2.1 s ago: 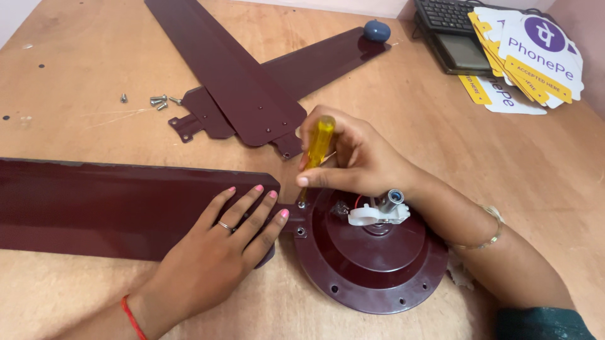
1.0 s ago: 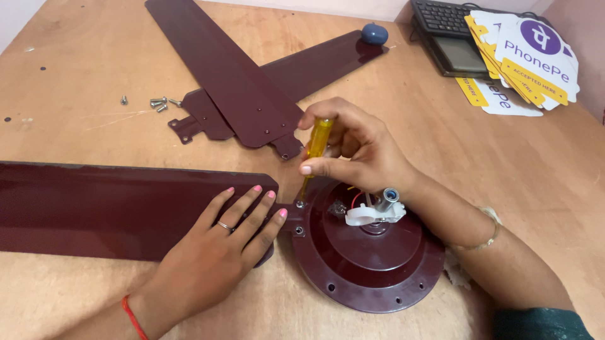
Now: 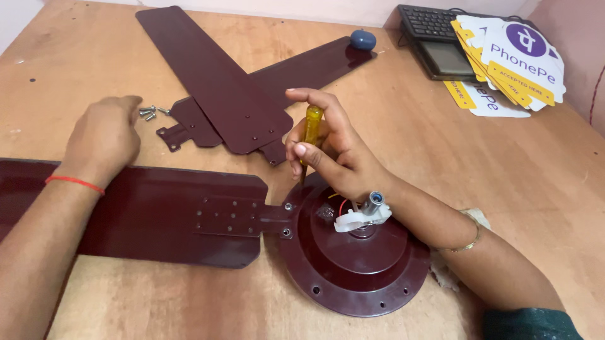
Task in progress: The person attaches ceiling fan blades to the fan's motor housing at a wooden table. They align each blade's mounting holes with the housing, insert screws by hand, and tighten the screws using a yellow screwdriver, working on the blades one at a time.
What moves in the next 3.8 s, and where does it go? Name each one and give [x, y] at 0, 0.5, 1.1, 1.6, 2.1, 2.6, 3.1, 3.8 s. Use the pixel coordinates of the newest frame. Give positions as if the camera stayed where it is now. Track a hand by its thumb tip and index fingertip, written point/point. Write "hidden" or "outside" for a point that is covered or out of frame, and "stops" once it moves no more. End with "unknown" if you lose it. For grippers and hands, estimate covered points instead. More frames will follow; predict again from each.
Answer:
yellow screwdriver: [310, 138] [310, 137] [310, 136] [313, 155] [313, 171] [311, 168] [311, 166] [316, 164]
left hand: [129, 115]/[137, 100] [134, 118]/[144, 102] [141, 118]/[145, 117] [280, 162]/[275, 139] [280, 198]/[275, 166] [275, 229]/[283, 148] [273, 224]/[281, 151] [262, 237]/[287, 167]
right hand: [297, 149]/[291, 93] [296, 149]/[288, 94] [296, 147]/[290, 95] [298, 170]/[280, 145] [296, 189]/[279, 172] [306, 181]/[297, 166] [306, 179]/[299, 167] [311, 180]/[306, 166]

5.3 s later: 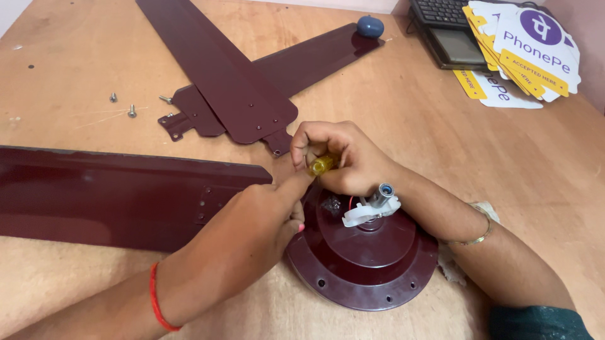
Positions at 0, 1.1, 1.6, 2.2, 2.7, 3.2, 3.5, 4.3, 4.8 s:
yellow screwdriver: [323, 164] [322, 167] [323, 164] [331, 159] [324, 167] [320, 168] [319, 173] [348, 171] [284, 250]
small silver screw: hidden hidden [291, 223] [301, 194] [293, 195] [290, 192] [291, 198] [314, 184] hidden
left hand: [297, 226]/[312, 180] [298, 225]/[299, 195] [288, 225]/[306, 189] [295, 188]/[276, 137] [291, 188]/[274, 144] [258, 259]/[281, 208] [252, 261]/[278, 219] [255, 260]/[279, 219] [255, 262]/[272, 219]
right hand: [320, 178]/[302, 167] [321, 181]/[301, 173] [319, 178]/[302, 172] [297, 181]/[278, 151] [301, 197]/[288, 182] [298, 196]/[291, 190] [300, 203]/[292, 197] [333, 195]/[305, 186] [296, 248]/[298, 233]

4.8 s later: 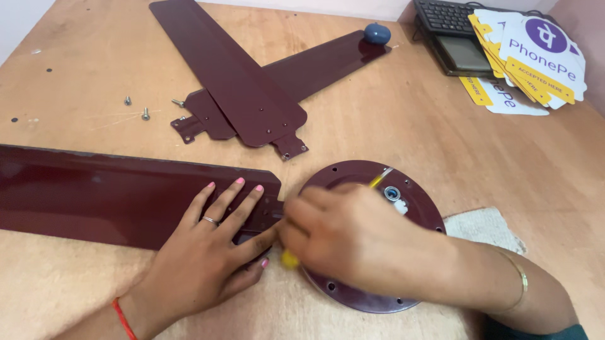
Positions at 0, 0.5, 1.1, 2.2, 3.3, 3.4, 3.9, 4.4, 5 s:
yellow screwdriver: [293, 255] [295, 241] [316, 182] [294, 178] [288, 192] [292, 185] [297, 188] [292, 193] [288, 188]
left hand: [261, 266]/[280, 224] [264, 268]/[279, 225] [265, 268]/[285, 223] [264, 268]/[290, 226] stops
right hand: [304, 253]/[307, 239] [307, 240]/[300, 234] [323, 201]/[305, 177] [305, 192]/[278, 145] [294, 206]/[258, 169] [297, 194]/[263, 162] [301, 195]/[258, 167] [305, 198]/[249, 163] [297, 198]/[248, 156]

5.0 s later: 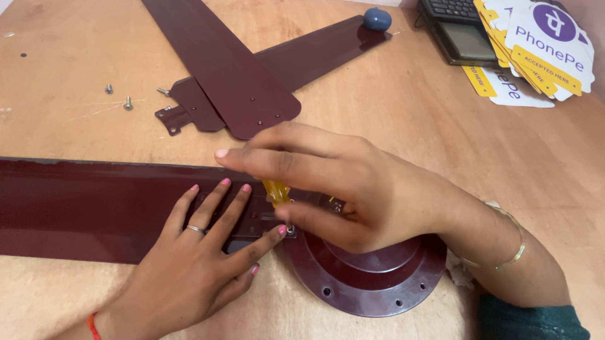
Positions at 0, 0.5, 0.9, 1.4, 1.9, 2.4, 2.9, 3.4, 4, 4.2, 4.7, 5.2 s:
yellow screwdriver: [277, 193] [278, 193] [279, 193] [279, 190] [279, 193] [285, 194] [279, 196] [278, 199] [275, 202] [277, 199] [292, 202] [295, 190]
right hand: [288, 203]/[230, 158] [281, 216]/[233, 167] [290, 194]/[231, 161] [286, 193]/[238, 164] [287, 204]/[231, 165] [274, 219]/[236, 179] [284, 206]/[229, 162] [293, 198]/[233, 176] [293, 200]/[245, 178] [293, 187]/[245, 174] [299, 208]/[278, 177] [290, 218]/[283, 171]

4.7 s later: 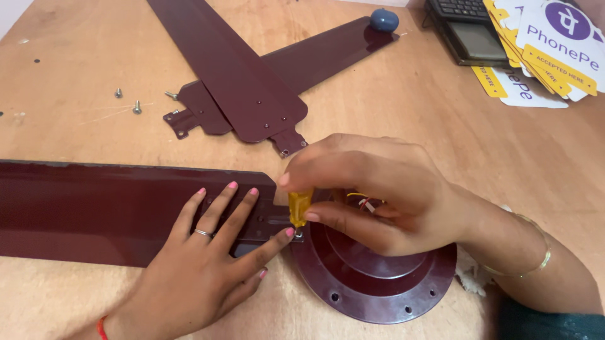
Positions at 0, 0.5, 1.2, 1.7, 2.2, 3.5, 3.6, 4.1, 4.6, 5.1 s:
yellow screwdriver: [300, 205] [303, 192] [306, 197] [306, 199] [292, 212] [285, 205] [288, 203] [288, 200] stops
small silver screw: [299, 234] [295, 235] [300, 246] [298, 249] [284, 249] [281, 243] stops
white cloth rag: [472, 275] [472, 275] [495, 275] [494, 307] [480, 309] stops
left hand: [261, 277]/[290, 231] [261, 275]/[291, 227] outside/[482, 289] outside/[461, 322] unknown
right hand: [307, 210]/[286, 180] [297, 220]/[291, 173] [302, 212]/[293, 170] [307, 216]/[297, 172] [309, 223]/[272, 188] [308, 206]/[259, 176] [306, 201]/[256, 175] [310, 201]/[270, 173] [307, 205]/[266, 161] [300, 210]/[264, 162]

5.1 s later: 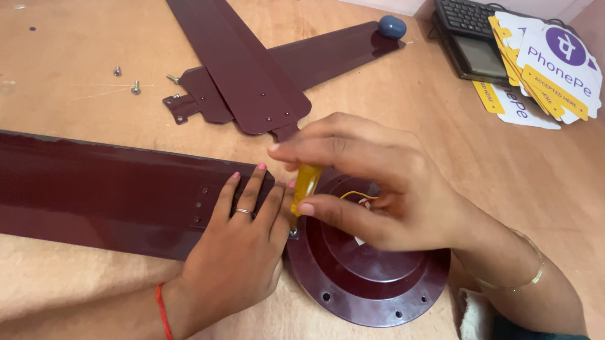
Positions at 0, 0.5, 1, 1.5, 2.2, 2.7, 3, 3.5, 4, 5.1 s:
left hand: [277, 241]/[286, 190] [275, 242]/[284, 192] [276, 241]/[286, 192] [275, 241]/[287, 188] [275, 239]/[288, 188] [275, 240]/[285, 188] [275, 243]/[284, 189] [275, 242]/[285, 186] [275, 240]/[284, 187] [306, 301]/[316, 271]
right hand: [312, 202]/[284, 150] [315, 202]/[282, 146] [304, 197]/[279, 144] [302, 195]/[283, 154] [301, 201]/[284, 151] [304, 190]/[275, 147] [316, 193]/[284, 153] [314, 195]/[285, 159] [310, 183]/[288, 150] [309, 184]/[290, 148]

